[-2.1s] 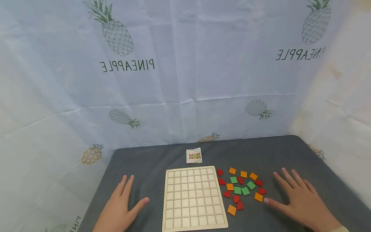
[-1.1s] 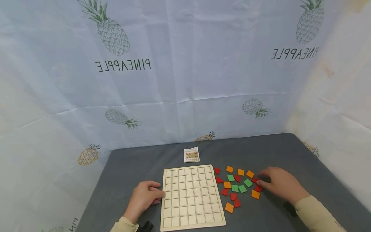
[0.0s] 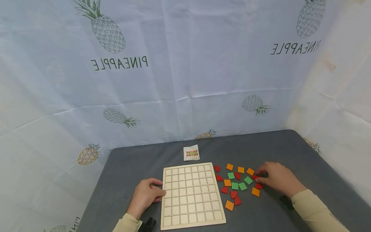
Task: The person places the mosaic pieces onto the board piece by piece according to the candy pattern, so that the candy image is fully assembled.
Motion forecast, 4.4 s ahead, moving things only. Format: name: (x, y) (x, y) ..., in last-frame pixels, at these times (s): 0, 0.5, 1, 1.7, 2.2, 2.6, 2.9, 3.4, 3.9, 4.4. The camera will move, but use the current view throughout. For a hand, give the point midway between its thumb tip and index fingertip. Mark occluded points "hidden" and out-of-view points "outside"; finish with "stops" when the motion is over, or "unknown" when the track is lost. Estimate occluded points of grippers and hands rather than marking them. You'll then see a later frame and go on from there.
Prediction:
red quarter-circle tile: (255, 177) (257, 177) (250, 174) (213, 178) (212, 179) stops
right hand: (257, 182) (259, 181) (251, 180) (215, 182) (213, 184) (212, 184) (212, 185) (231, 176) (254, 175) (254, 176)

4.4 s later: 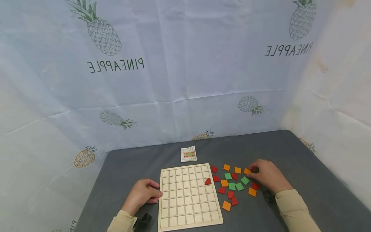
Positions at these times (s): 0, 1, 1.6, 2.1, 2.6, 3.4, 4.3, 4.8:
orange square tile: (248, 171) (224, 179) (211, 187) stops
red quarter-circle tile: (255, 186) (255, 186) (255, 186) (255, 186) (255, 186) (255, 186) (254, 184) (243, 182)
right hand: (250, 176) (226, 184) (213, 192) (210, 192) (211, 192) (256, 189) (253, 189) (243, 188)

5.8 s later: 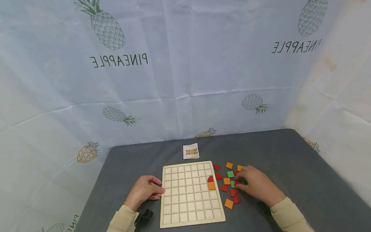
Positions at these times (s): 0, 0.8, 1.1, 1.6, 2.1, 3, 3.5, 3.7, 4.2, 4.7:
red quarter-circle tile: (238, 183) (237, 182) (238, 183) (238, 182) (240, 183) (243, 185) (242, 185) (235, 184) (215, 191) (213, 193)
right hand: (237, 189) (236, 188) (241, 187) (237, 188) (239, 189) (244, 190) (243, 190) (236, 191) (217, 197) (215, 199)

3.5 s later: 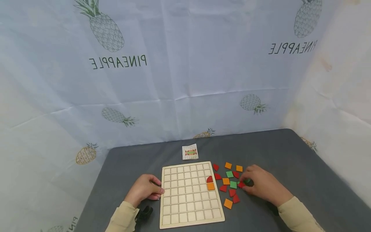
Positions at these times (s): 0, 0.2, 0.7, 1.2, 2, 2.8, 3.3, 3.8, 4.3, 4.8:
red quarter-circle tile: (241, 185) (234, 184) (214, 191) stops
red quarter-circle tile: (218, 177) (218, 177) (218, 177) (218, 177) (218, 177) (218, 177) (218, 177) (218, 177) (217, 174) (203, 177)
right hand: (241, 190) (235, 191) (216, 197) (214, 199) (214, 198) (216, 196) (232, 179) (219, 179) (217, 179) (203, 183)

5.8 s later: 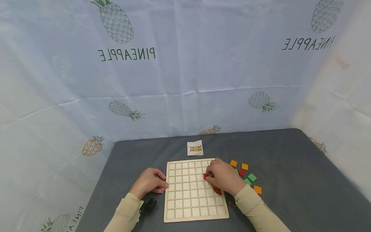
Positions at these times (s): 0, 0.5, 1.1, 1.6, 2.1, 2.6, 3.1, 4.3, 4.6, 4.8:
green square tile: (252, 177) (252, 177) (252, 177) (254, 176) (252, 176) (220, 181) (209, 185) stops
right hand: (207, 181) (228, 176) (252, 178) (255, 180) (254, 181) (222, 187) (212, 189) (225, 183) (237, 186) (242, 190)

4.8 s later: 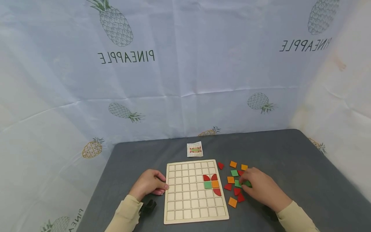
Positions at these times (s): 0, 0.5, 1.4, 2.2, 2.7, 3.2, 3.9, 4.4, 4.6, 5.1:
red quarter-circle tile: (237, 191) (237, 191) (236, 190) (222, 189) (211, 191) stops
right hand: (242, 191) (243, 197) (235, 198) (222, 196) (210, 197) (209, 196) (210, 195) (237, 189) (247, 189) (250, 189)

